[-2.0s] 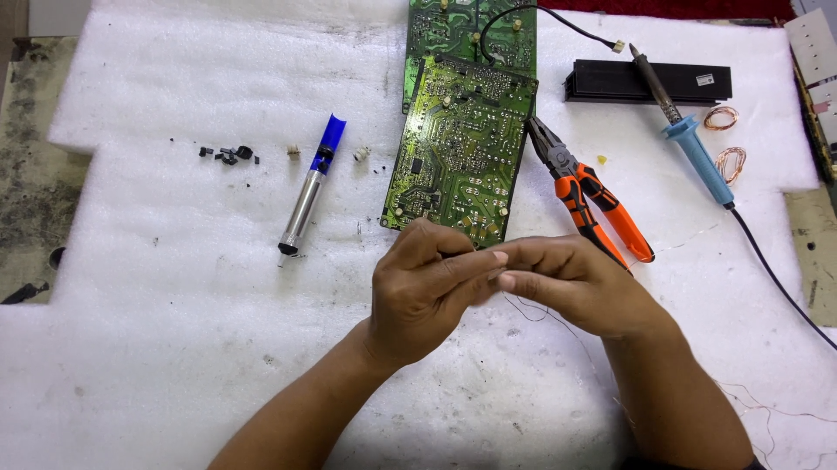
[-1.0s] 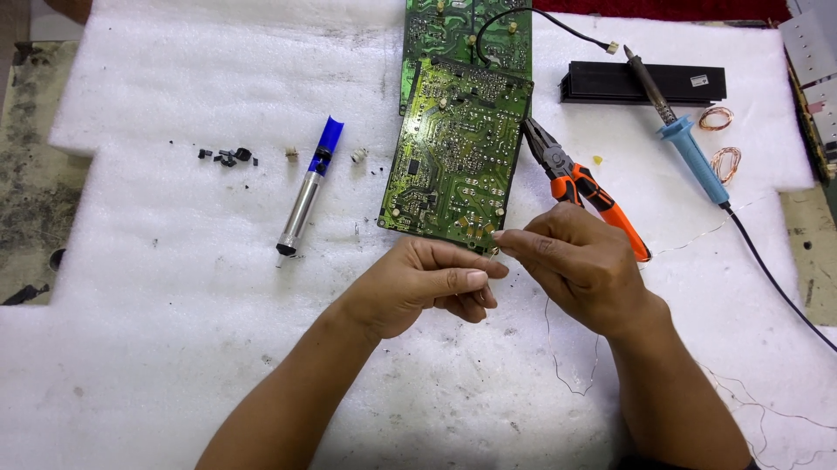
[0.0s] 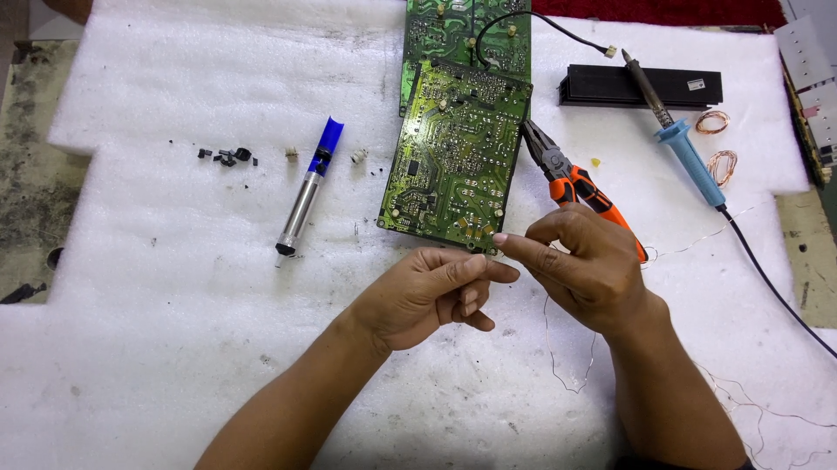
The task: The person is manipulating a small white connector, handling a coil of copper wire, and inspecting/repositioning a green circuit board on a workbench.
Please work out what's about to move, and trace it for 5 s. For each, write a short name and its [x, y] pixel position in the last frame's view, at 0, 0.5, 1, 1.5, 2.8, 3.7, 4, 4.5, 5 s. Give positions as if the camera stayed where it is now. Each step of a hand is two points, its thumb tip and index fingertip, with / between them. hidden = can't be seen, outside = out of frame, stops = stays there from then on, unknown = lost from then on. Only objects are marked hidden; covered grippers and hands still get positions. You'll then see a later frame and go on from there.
thin copper wire coil: [481, 265] [463, 257] [472, 242] [438, 220] [494, 261] [333, 172] [315, 165] [281, 158] [370, 171]
left hand: [479, 258]/[509, 269] [441, 228]/[468, 205] [455, 232]/[479, 217] [429, 216]/[446, 184] [486, 281]/[512, 272] [306, 154]/[320, 134] [288, 149]/[301, 134] [257, 147]/[265, 131] [361, 170]/[377, 154]
right hand: [526, 239]/[501, 239] [479, 270]/[470, 275] [498, 258]/[490, 246] [467, 256]/[460, 242] [525, 253]/[512, 240] [601, 251]/[596, 269] [650, 205]/[649, 194] unknown

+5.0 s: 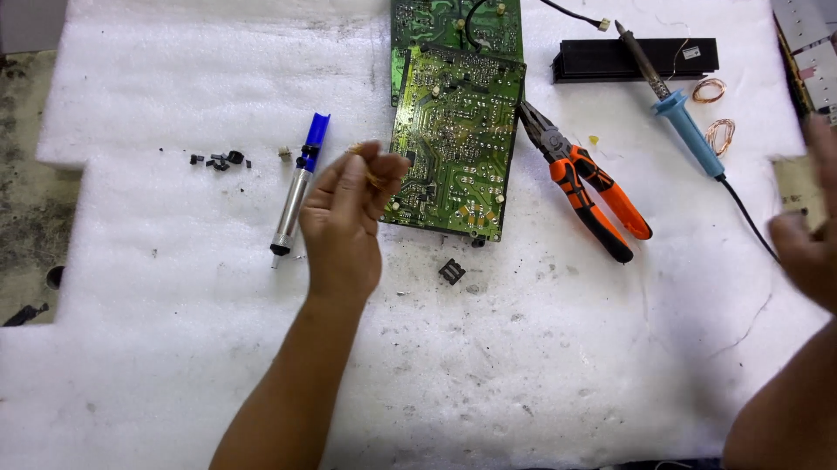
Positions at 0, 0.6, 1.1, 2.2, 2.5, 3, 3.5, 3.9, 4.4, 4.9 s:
thin copper wire coil: [368, 167] [383, 174] [474, 210] [399, 166] [437, 167] [447, 250] [380, 154] [444, 212] [424, 182] [418, 169]
left hand: [358, 167]/[374, 150] [371, 173]/[386, 145] [455, 228]/[478, 205] [383, 178]/[398, 138] [442, 209]/[442, 160] [447, 268]/[451, 273] [357, 167]/[382, 130] [434, 213]/[462, 202] [424, 196]/[435, 168] [418, 195]/[423, 158]
right hand: [785, 211]/[813, 112] [441, 220]/[426, 205] [473, 176]/[469, 161] [430, 238]/[420, 211] [476, 252]/[477, 228] [491, 221]/[494, 210] [446, 245]/[425, 210] [469, 180]/[459, 174] [474, 227]/[462, 223] [489, 256]/[478, 237]

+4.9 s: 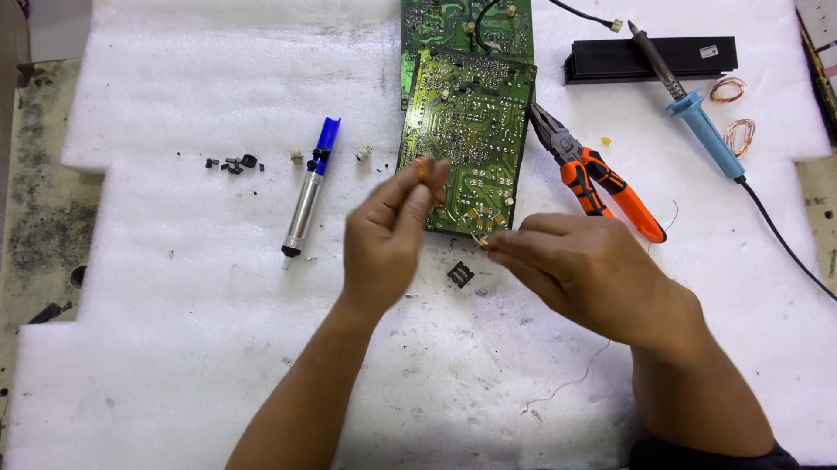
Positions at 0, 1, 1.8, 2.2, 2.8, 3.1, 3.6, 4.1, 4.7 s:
thin copper wire coil: [426, 172] [498, 223] [454, 194] [454, 195] [448, 196] [446, 196] [451, 197] [446, 210] [454, 240]
left hand: [426, 199]/[432, 161] [492, 251]/[509, 230] [448, 209]/[463, 175] [447, 210]/[462, 178] [443, 200]/[439, 181] [438, 199]/[437, 180] [455, 210]/[449, 194] [458, 223]/[434, 217] [452, 224]/[454, 208]
right hand: [497, 261]/[486, 241] [537, 181]/[530, 171] [456, 215]/[461, 200] [457, 216]/[466, 200] [454, 215]/[457, 202] [451, 219]/[458, 207] [450, 224]/[453, 218] [455, 229]/[455, 226] [477, 234]/[464, 225]

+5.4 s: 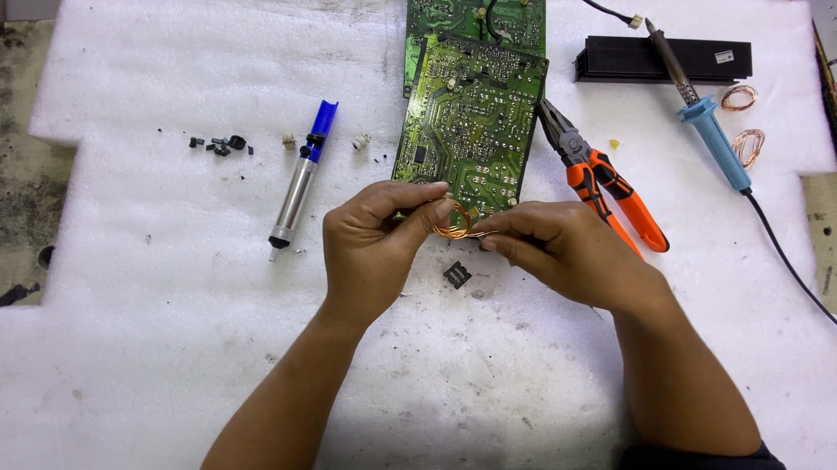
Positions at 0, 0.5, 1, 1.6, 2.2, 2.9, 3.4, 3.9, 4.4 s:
thin copper wire coil: [452, 221] [457, 239] [453, 230] [473, 250] [487, 206] [469, 210] [464, 236] [482, 192] [471, 201]
left hand: [449, 202]/[444, 189] [463, 225]/[463, 206] [458, 214]/[454, 196] [475, 236]/[473, 216] [480, 243]/[474, 209] [444, 218]/[443, 220] [435, 228]/[438, 232] [481, 230]/[473, 195] [460, 211]/[459, 202]
right hand: [484, 238]/[474, 223] [525, 229]/[501, 212] [518, 226]/[519, 207] [477, 259]/[474, 246] [487, 228]/[489, 242] [490, 240]/[480, 231] [492, 243]/[483, 217] [499, 211]/[499, 204] [467, 214]/[469, 218]

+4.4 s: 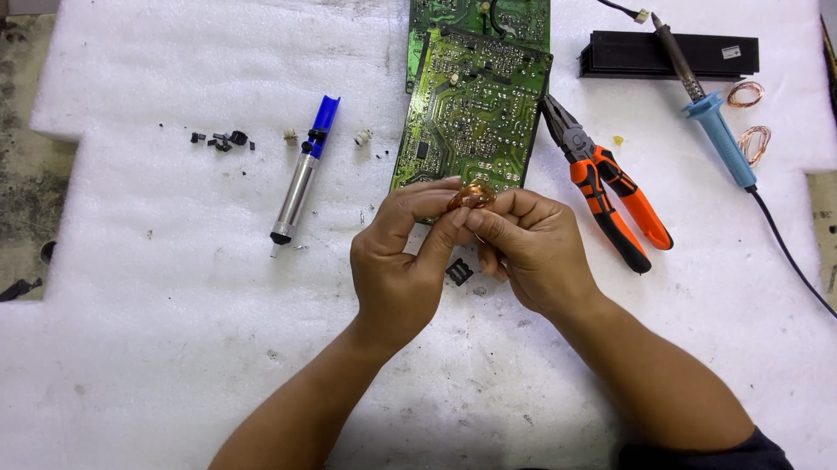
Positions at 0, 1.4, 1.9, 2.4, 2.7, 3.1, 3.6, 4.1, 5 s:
thin copper wire coil: [473, 197] [471, 191] [477, 203] [478, 194] [469, 185] [478, 196] [468, 183] [477, 187] [453, 177]
left hand: [462, 207]/[462, 198] [454, 200]/[447, 180] [463, 220]/[460, 202] [471, 209]/[467, 197] [460, 199]/[452, 189] [470, 219]/[476, 189] [464, 207]/[464, 176] [468, 208]/[471, 180] [451, 191]/[454, 172]
right hand: [469, 210]/[471, 215] [467, 222]/[463, 212] [499, 185]/[498, 181] [501, 190]/[503, 145] [479, 213]/[505, 140] [487, 209]/[513, 138] [473, 198]/[467, 190] [486, 213]/[487, 212] [512, 207]/[502, 190]

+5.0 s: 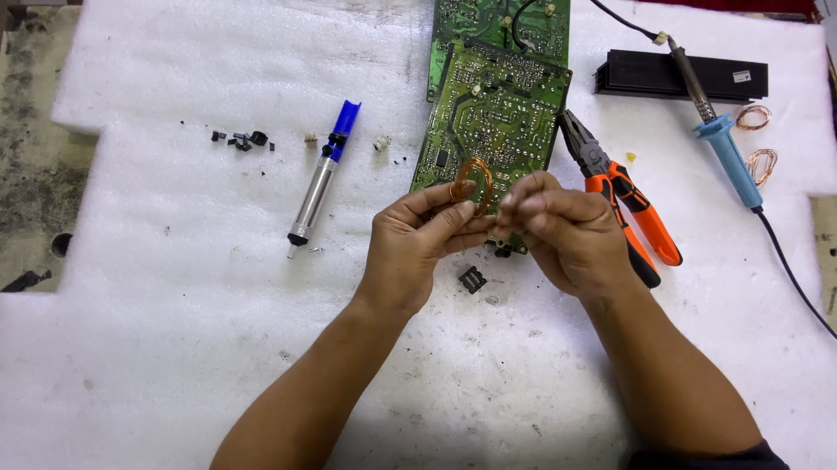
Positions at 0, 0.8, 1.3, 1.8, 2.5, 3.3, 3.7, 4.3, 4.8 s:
thin copper wire coil: [473, 187] [499, 205] [493, 207] [505, 217] [498, 207] [481, 214] stops
left hand: [471, 201]/[474, 182] [485, 220]/[481, 206] [478, 211]/[474, 205] [480, 217]/[482, 210] [494, 224]/[497, 217] [479, 210]/[473, 177] [479, 204]/[483, 190] [483, 199]/[484, 183] [476, 201]/[480, 182]
right hand: [530, 219]/[522, 202] [513, 198]/[501, 188] [493, 227]/[488, 201] [482, 233]/[508, 244] [522, 194]/[512, 170] [502, 212]/[506, 200] [542, 171]/[529, 167] [502, 194]/[501, 188] [483, 220]/[481, 200]

